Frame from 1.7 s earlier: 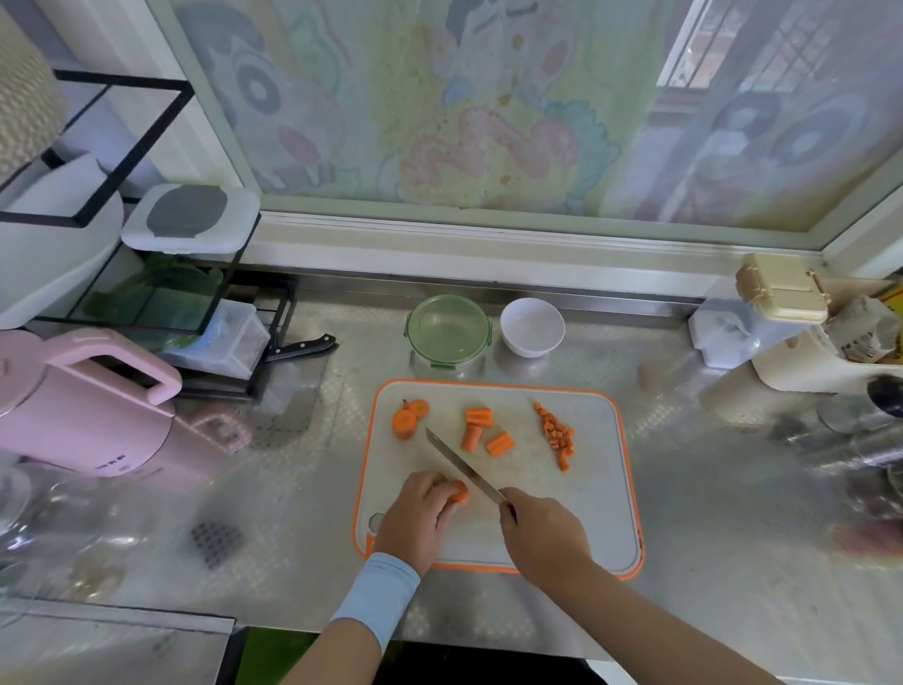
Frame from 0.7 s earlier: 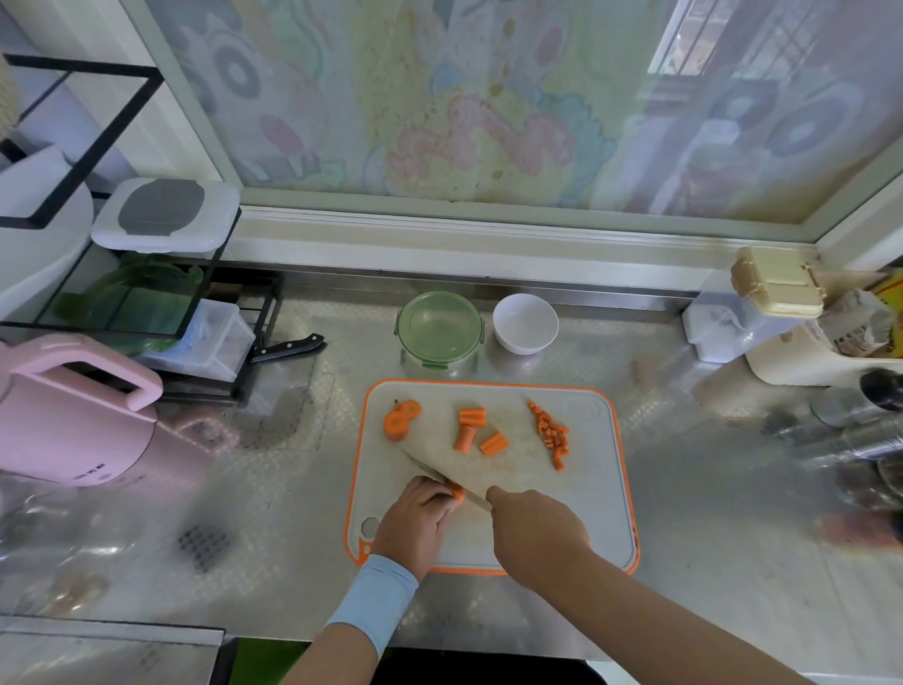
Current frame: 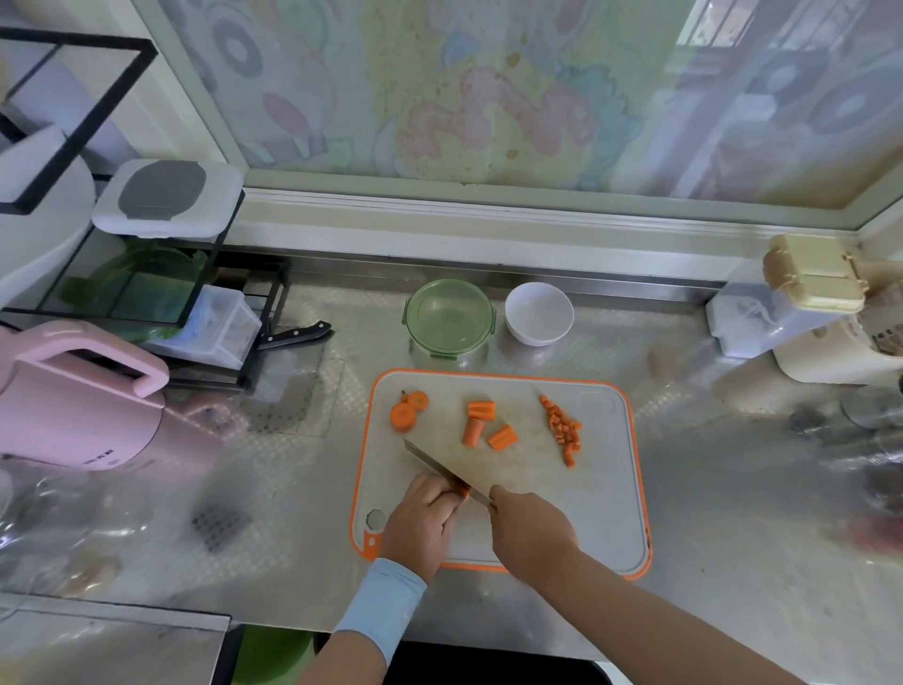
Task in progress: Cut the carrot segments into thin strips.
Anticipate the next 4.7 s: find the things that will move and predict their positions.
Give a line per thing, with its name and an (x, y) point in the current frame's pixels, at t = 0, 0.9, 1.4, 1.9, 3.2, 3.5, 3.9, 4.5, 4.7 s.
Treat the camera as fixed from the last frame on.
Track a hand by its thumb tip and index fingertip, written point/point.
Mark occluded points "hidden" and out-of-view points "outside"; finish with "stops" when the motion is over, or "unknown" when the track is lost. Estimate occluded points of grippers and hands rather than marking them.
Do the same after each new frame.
kitchen knife: (451, 475) (458, 490) (454, 486) (451, 483) (480, 414) (462, 416) (455, 438) (453, 476) (444, 472)
carrot segment: (460, 489) (457, 491) (455, 489) (457, 490) (457, 449) stops
thick carrot segment: (404, 415) (404, 415) (404, 415) (404, 415) (404, 415) (404, 418) (432, 481) (450, 494) (448, 495)
left hand: (458, 498)/(461, 499) (455, 497)/(458, 502) (455, 497)/(458, 502) (453, 499)/(458, 500) (443, 437)/(445, 424) (406, 431)/(405, 415) (424, 500)/(435, 478) (448, 516)/(450, 507) (448, 511)/(452, 519)
right hand: (506, 511)/(502, 514) (524, 533)/(520, 539) (521, 529)/(506, 519) (506, 519)/(503, 526) (519, 444)/(528, 468) (499, 446)/(510, 467) (497, 465)/(503, 486) (494, 500)/(499, 519) (494, 499)/(487, 504)

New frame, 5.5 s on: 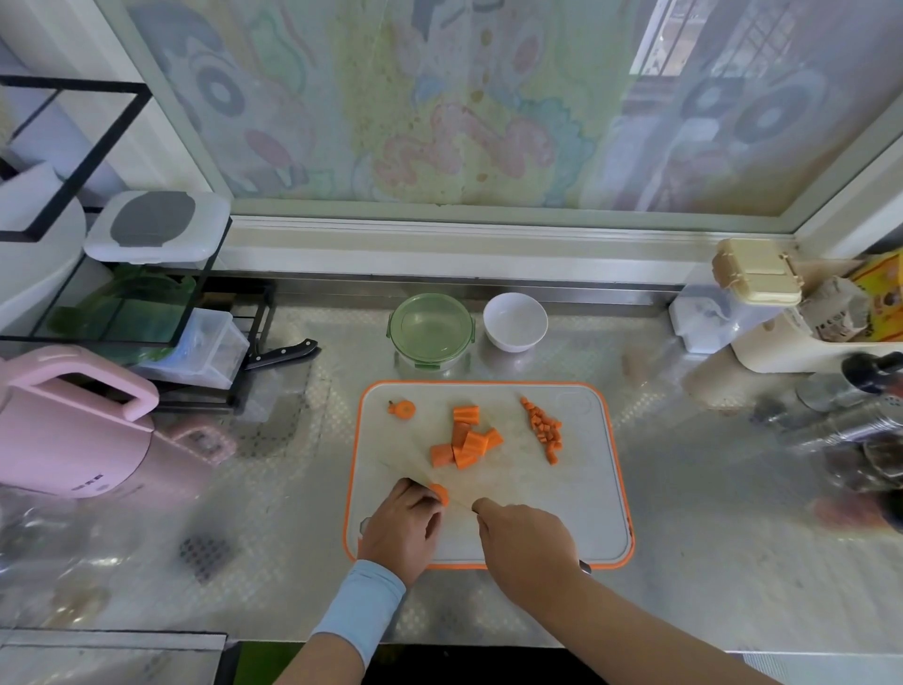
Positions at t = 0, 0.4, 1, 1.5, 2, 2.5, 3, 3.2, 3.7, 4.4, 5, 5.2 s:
kitchen knife: (437, 491) (431, 482) (424, 481) (421, 482) (430, 490) (422, 485) (421, 486) (420, 485) (419, 484) (425, 497) (420, 495) (417, 493)
right hand: (499, 520)/(487, 516) (498, 518)/(482, 508) (478, 515)/(471, 512) (474, 509)/(478, 518) (490, 525)/(488, 528) (482, 525)/(472, 514) (474, 519)/(472, 522) (474, 515)/(471, 518) (471, 511)/(477, 521) (492, 542)/(482, 538) (482, 538)/(469, 523) (478, 536)/(467, 519)

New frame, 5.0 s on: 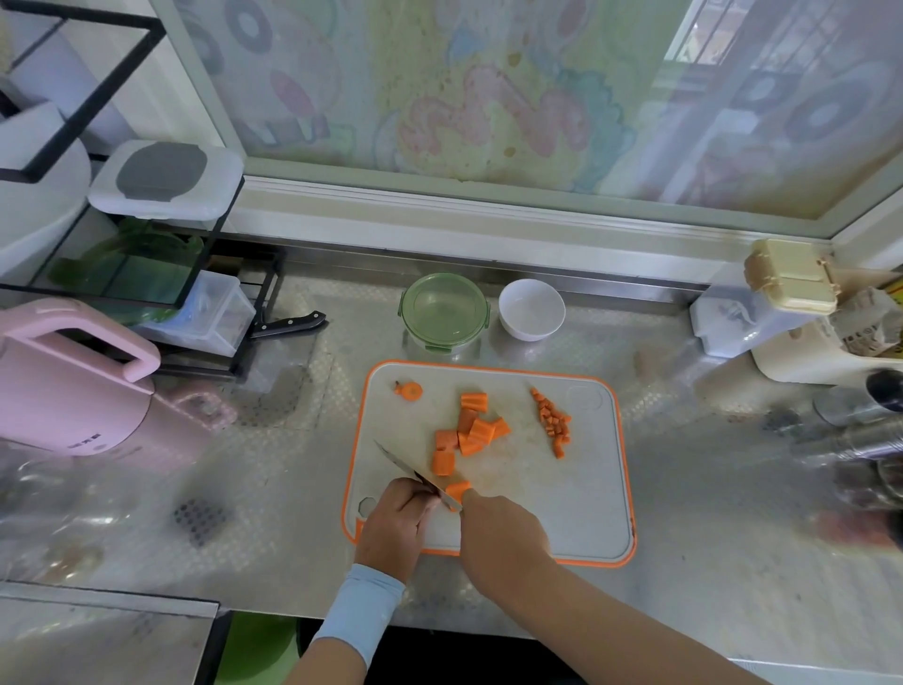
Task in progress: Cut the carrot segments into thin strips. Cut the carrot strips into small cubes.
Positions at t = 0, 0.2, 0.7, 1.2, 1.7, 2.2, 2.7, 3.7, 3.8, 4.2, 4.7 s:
kitchen knife: (423, 480) (420, 478) (414, 475) (420, 473) (453, 426) (491, 408) (498, 402) (506, 420) (514, 418) (563, 407) (500, 419)
carrot top with stem: (409, 390) (409, 390) (409, 390) (409, 390) (409, 390) (409, 390) (414, 387) (392, 374) stops
stack of carrot slices: (499, 428) (499, 428) (499, 428) (499, 428) (499, 428) (499, 428) (499, 428) (478, 439) (478, 439) (483, 440) (475, 441)
left hand: (429, 495)/(434, 499) (429, 496)/(434, 500) (430, 501)/(435, 497) (435, 498)/(439, 496) (417, 480)/(421, 453) (442, 475)/(448, 452) (394, 396)/(413, 396) (464, 448)/(475, 427) (469, 442)/(479, 419) (488, 444)/(497, 424) (457, 518)/(464, 476)
right hand: (485, 529)/(472, 512) (480, 527)/(470, 508) (472, 524)/(461, 510) (467, 514)/(461, 509) (485, 451)/(498, 474) (527, 442)/(534, 462) (536, 435)/(540, 452) (534, 457)/(532, 466) (542, 455)/(541, 473) (593, 449)/(590, 463) (534, 454)/(533, 471)

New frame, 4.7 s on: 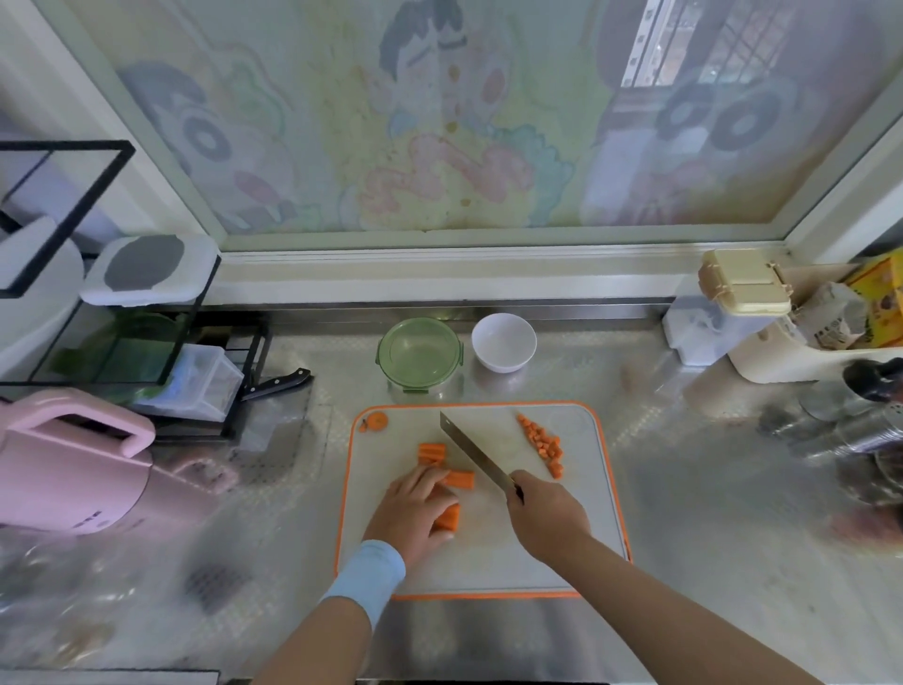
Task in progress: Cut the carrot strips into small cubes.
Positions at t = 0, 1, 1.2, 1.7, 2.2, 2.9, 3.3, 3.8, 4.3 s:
kitchen knife: (478, 455) (497, 448) (496, 451) (498, 460) (494, 462) (502, 478) (494, 468) (491, 467) (500, 483)
thick carrot segment: (447, 518) (391, 512) stops
stack of carrot slices: (459, 479) (469, 477) (468, 487) (492, 483) stops
left hand: (447, 559)/(451, 515) (467, 475)/(466, 468) (455, 493)/(473, 494) (485, 482)/(492, 471) (494, 493)/(500, 486) (486, 501)/(494, 488) (489, 493)/(496, 487) stops
right hand: (514, 486)/(516, 503) (531, 481)/(527, 492) (529, 484)/(529, 499) (539, 486)/(541, 506) (539, 477)/(537, 490) (551, 498)/(537, 496) (551, 496)/(544, 498) (539, 488)/(541, 499) (547, 500)/(551, 512)

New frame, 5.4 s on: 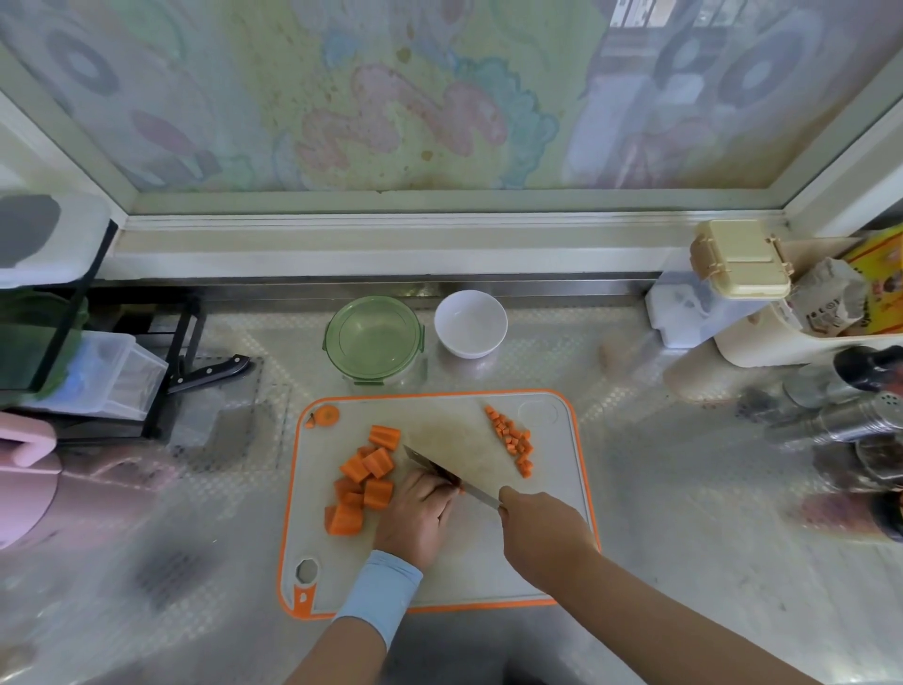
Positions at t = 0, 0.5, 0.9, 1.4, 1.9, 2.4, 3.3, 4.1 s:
kitchen knife: (456, 480) (464, 466) (467, 434) (470, 431) (475, 440) (460, 442) (463, 442) (452, 451)
left hand: (452, 488)/(453, 491) (448, 488)/(451, 493) (447, 481)/(446, 466) (443, 495)/(451, 476) (469, 490)/(476, 459) (454, 488)/(456, 454) (463, 479)/(456, 465) (450, 497)/(457, 497)
right hand: (511, 509)/(511, 516) (514, 482)/(524, 505) (512, 461)/(522, 484) (515, 455)/(521, 478) (519, 466)/(527, 487) (503, 469)/(511, 490) (512, 457)/(517, 475) (502, 473)/(509, 494)

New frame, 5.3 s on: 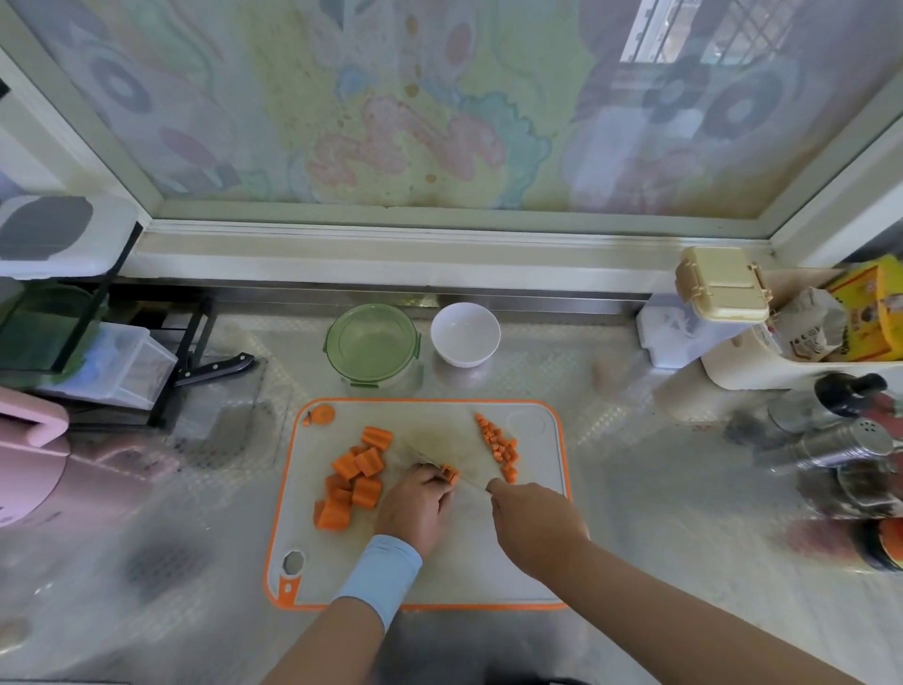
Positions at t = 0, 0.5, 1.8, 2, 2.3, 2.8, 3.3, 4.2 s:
right hand: (508, 498)/(500, 501) (504, 496)/(500, 504) (511, 506)/(510, 514) (508, 508)/(503, 511) (501, 502)/(500, 510) (504, 503)/(511, 516) (498, 505)/(500, 516) (496, 502)/(506, 520)

